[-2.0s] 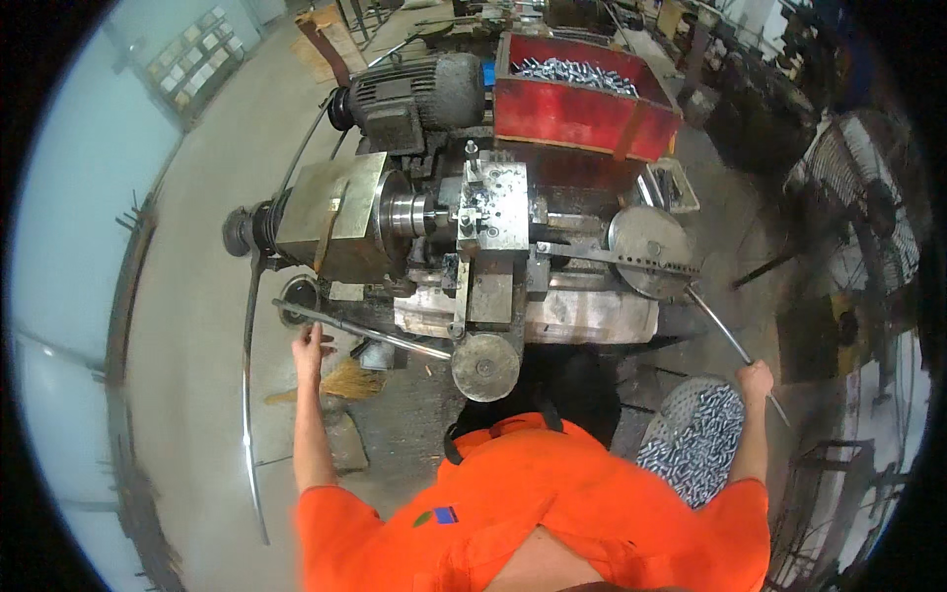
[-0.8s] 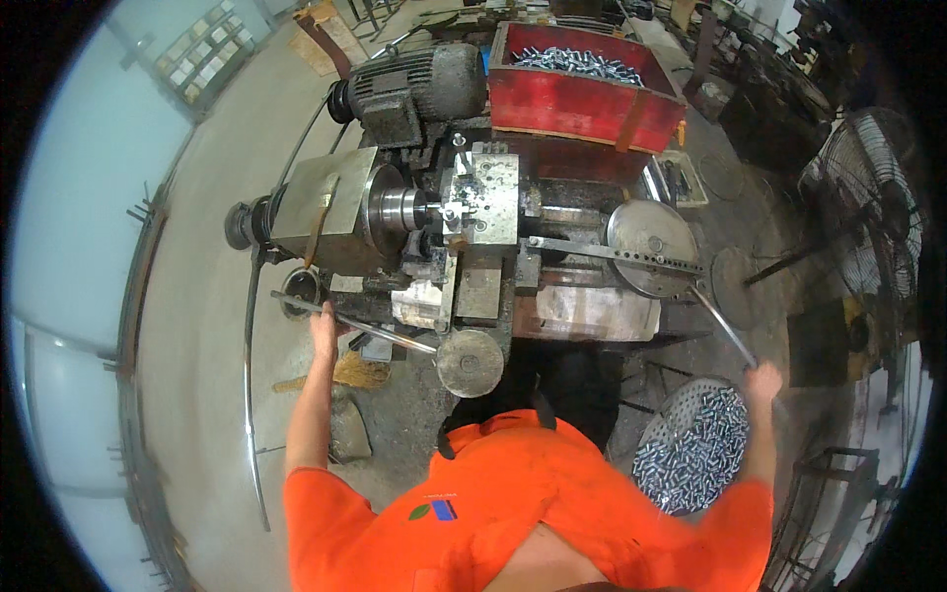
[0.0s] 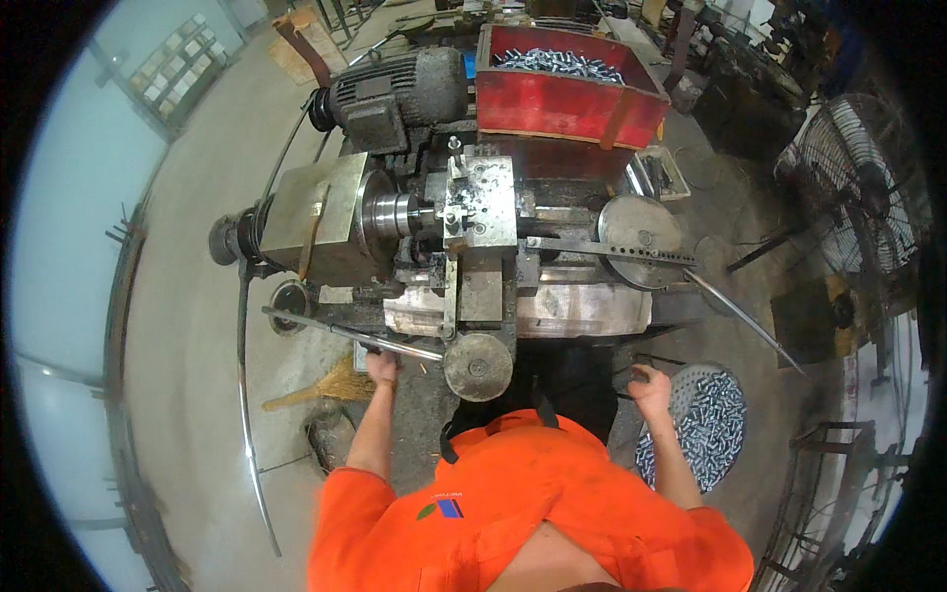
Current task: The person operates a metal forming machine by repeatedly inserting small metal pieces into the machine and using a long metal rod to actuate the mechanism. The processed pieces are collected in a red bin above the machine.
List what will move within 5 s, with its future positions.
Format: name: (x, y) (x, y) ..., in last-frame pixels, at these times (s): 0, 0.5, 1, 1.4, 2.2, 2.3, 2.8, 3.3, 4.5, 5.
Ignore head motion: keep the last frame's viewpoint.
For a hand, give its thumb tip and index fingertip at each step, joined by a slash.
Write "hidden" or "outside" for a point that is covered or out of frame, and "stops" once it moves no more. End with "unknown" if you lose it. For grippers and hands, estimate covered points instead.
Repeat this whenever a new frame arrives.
long curved metal clamping rod: (241, 352) (241, 352) (245, 335) (262, 354) (241, 331) (244, 327) (247, 331) (259, 340) (268, 408) (273, 384)
small cylindrical metal piece: (425, 215) (425, 215) (446, 195) (467, 178) (725, 371) hidden hidden hidden hidden hidden
small cylindrical metal piece: hidden hidden hidden hidden hidden hidden hidden (678, 391) (447, 239) (433, 202)
left hand: (378, 344)/(375, 360) (376, 360)/(361, 359) (243, 399)/(240, 413) (282, 412)/(279, 417) (267, 391)/(264, 389) (270, 390)/(266, 385) (269, 387)/(267, 389) (274, 395)/(261, 386) (383, 323)/(372, 304) (301, 437)/(284, 433)
right hand: (634, 384)/(637, 366) (631, 305)/(628, 284) (424, 231)/(424, 218) (474, 188)/(479, 175) (705, 379)/(707, 374) (694, 408)/(698, 406) (675, 411)/(681, 405) (676, 401)/(677, 389) (474, 285)/(456, 266) (443, 228)/(437, 218)

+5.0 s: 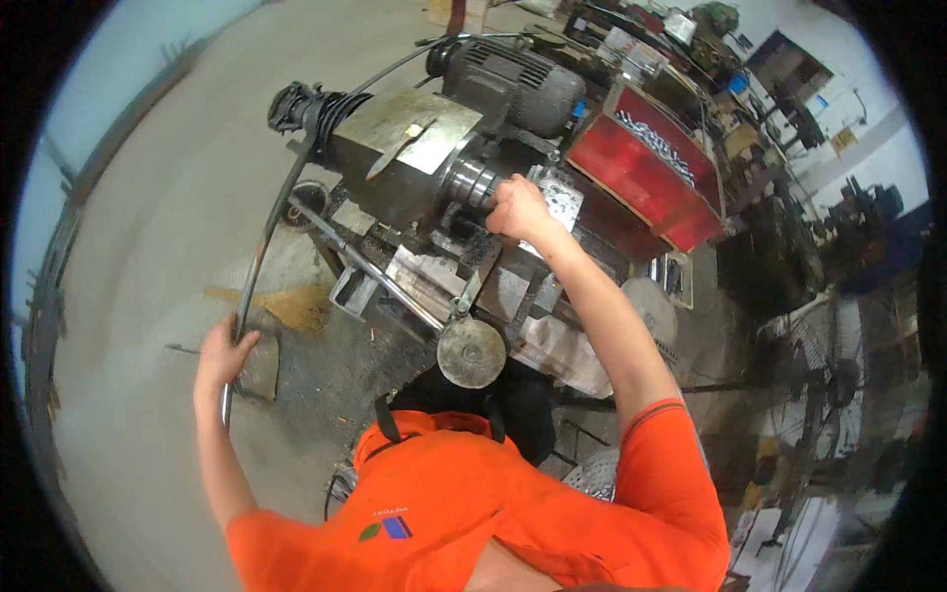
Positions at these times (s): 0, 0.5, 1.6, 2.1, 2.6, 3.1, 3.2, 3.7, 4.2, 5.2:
steel feed lever on large disc: hidden hidden (693, 421) (638, 443) (614, 440) (667, 434) (681, 431) (695, 430) stops
long curved metal clamping rod: (257, 263) (262, 234) (232, 220) (232, 220) (232, 220) (232, 220) (232, 220) (232, 220) (232, 220) (257, 209)
left hand: (252, 332)/(237, 318) (222, 322)/(216, 317) (322, 287)/(320, 271) (314, 221)/(309, 216) (323, 217)/(322, 217) (329, 220)/(326, 221) (330, 222)/(328, 222) (339, 283)/(323, 276) (351, 299)/(337, 294) (227, 283)/(222, 300)
right hand: (498, 218)/(495, 207) (501, 217)/(496, 208) (682, 417)/(691, 404) (620, 487)/(629, 484) (575, 490)/(580, 484) (666, 467)/(675, 464) (680, 452)/(689, 451) (593, 454)/(611, 438) (594, 439)/(600, 426) (483, 212)/(487, 202)

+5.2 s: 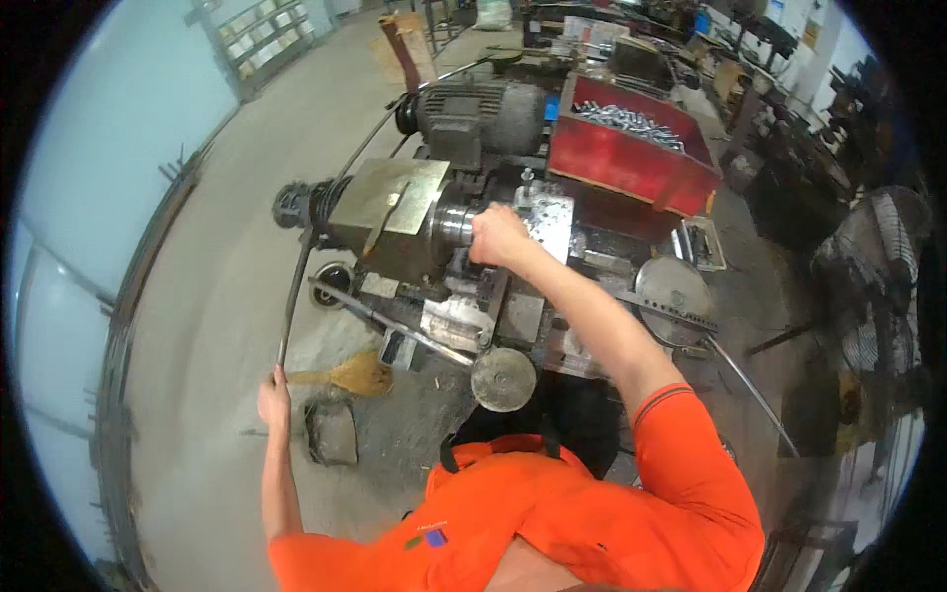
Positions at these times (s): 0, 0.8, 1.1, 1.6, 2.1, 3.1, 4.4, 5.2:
steel feed lever on large disc: (753, 389) (753, 389) (753, 389) (753, 389) (753, 389) (753, 389) (753, 389) (687, 431)
long curved metal clamping rod: (291, 299) (294, 302) (280, 288) (279, 285) (301, 306) (306, 319) (271, 313) (271, 313)
small cylindrical metal piece: hidden (712, 270) (702, 460) hidden hidden hidden hidden hidden
small cylindrical metal piece: hidden hidden hidden hidden (692, 454) hidden (486, 231) (486, 231)
left hand: (281, 369)/(282, 383) (300, 344)/(298, 347) (288, 345)/(285, 338) (286, 349)/(285, 343) (311, 346)/(308, 347) (313, 404)/(299, 402) (375, 354)/(373, 342) (355, 294)/(358, 299)
right hand: (483, 247)/(485, 237) (712, 303)/(714, 277) (694, 463)/(698, 463) (675, 469)/(682, 467) (687, 460)/(688, 459) (490, 238)/(492, 231) (717, 365)/(719, 352) (672, 475)/(682, 470)

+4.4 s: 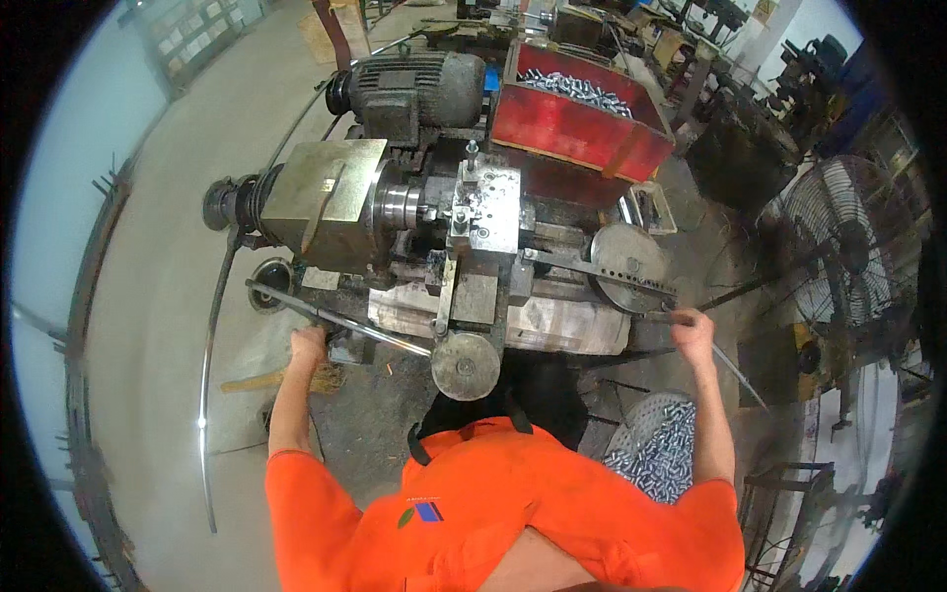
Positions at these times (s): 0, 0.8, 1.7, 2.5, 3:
steel feed lever on large disc: (721, 355) (653, 395) (695, 365) (713, 362) (713, 362)
left hand: (323, 351)/(320, 339) (295, 292)/(299, 296) (293, 293)/(293, 298) (346, 340)/(330, 346) (346, 349)/(332, 349)
right hand: (677, 329)/(677, 315) (643, 439)/(652, 432) (702, 389)/(716, 369) (632, 411)/(646, 393) (638, 341)/(642, 322)

